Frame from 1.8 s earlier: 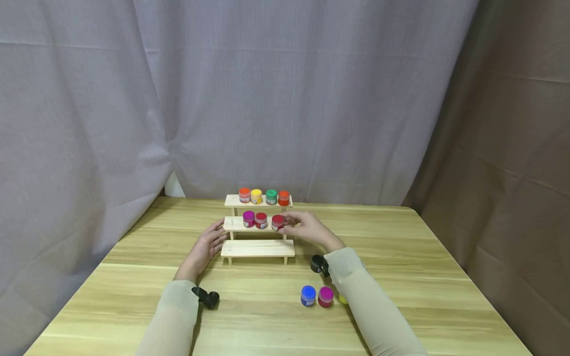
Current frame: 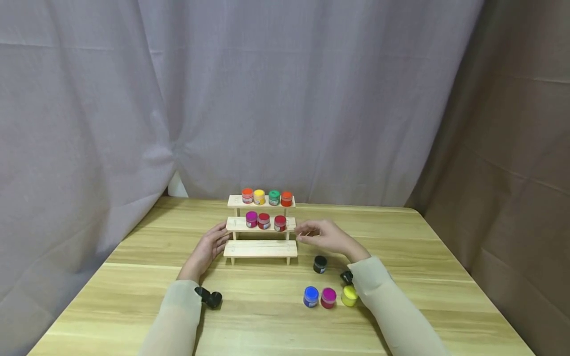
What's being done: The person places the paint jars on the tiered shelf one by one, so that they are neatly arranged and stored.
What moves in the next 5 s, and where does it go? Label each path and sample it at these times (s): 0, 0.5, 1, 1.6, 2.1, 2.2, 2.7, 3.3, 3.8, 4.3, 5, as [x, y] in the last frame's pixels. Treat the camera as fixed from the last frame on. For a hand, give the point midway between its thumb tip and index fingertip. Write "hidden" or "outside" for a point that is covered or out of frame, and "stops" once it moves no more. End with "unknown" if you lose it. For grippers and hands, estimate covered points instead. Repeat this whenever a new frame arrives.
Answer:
right hand: [306, 234] [316, 248] [320, 260] [326, 264] [326, 264] [326, 264] [327, 263] [326, 263] [326, 262] [327, 261] [330, 252]

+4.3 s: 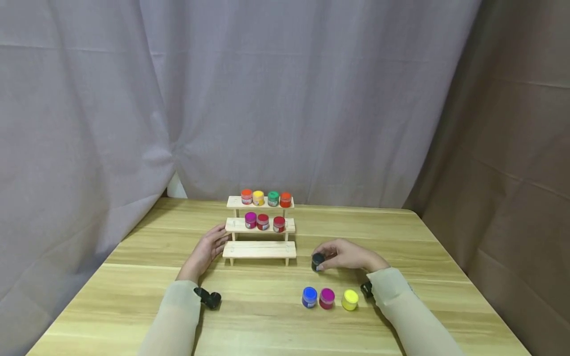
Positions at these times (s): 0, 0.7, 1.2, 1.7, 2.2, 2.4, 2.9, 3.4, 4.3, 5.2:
black paint jar: [318, 262] [321, 254] [317, 243] [305, 233] [299, 228] [294, 224] [290, 222] stops
right hand: [325, 262] [328, 253] [324, 242] [314, 233] [307, 227] [302, 224] [296, 220] stops

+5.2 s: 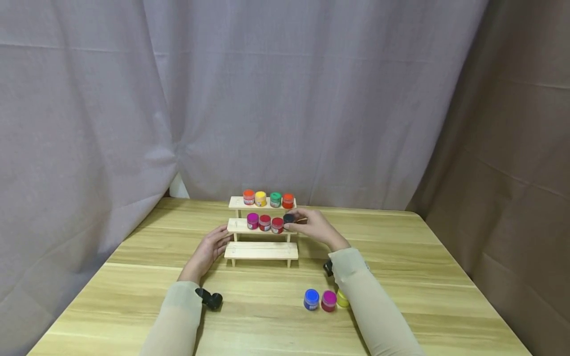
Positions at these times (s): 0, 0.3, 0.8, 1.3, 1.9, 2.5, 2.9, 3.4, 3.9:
right hand: [295, 221] [295, 221] [296, 221] [298, 220] [311, 217] [323, 231] [333, 261] [344, 291] [346, 293]

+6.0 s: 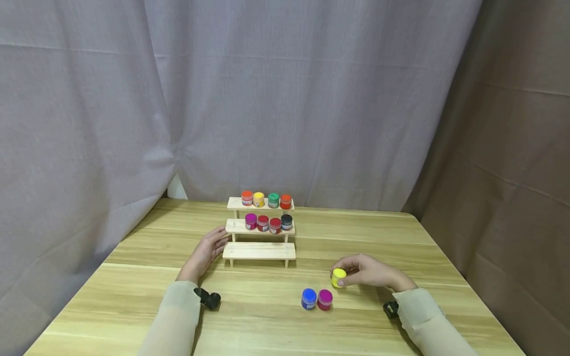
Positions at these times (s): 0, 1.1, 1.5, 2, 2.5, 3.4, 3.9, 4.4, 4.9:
bright yellow paint jar: [338, 278] [316, 259] [295, 252] [265, 253] [253, 252] stops
right hand: [344, 276] [322, 257] [301, 251] [272, 252] [259, 251] [258, 247] [266, 245] [279, 251] [293, 257]

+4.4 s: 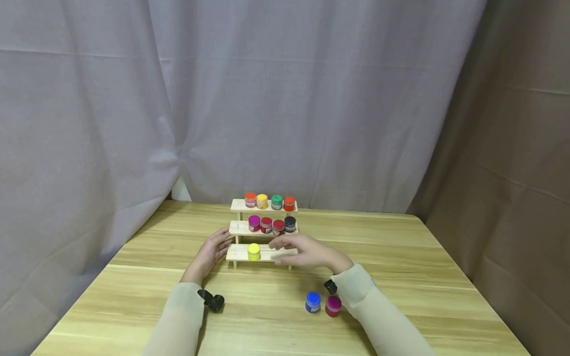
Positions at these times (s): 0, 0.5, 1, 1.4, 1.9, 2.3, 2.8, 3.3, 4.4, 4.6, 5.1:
blue paint jar: [313, 302] [313, 302] [313, 302] [313, 302] [312, 301] [310, 299] [310, 299] [310, 298] [311, 293] [311, 289] [301, 267]
right hand: [283, 253] [296, 259] [314, 271] [320, 283] [321, 293] [320, 296] [319, 296] [318, 296] [321, 291] [320, 286] [310, 266]

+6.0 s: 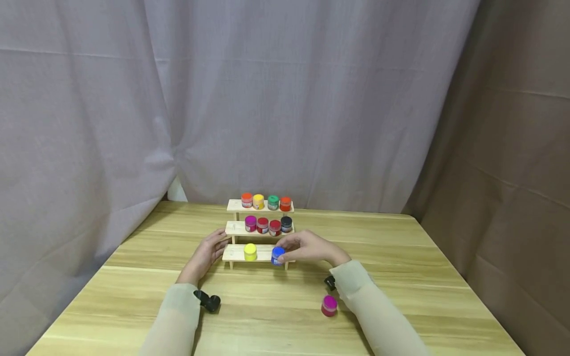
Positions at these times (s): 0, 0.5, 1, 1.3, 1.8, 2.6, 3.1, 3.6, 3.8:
right hand: [287, 254] [279, 252] [277, 252] [276, 253] [276, 252] [292, 254] [317, 273] [328, 300] [327, 296]

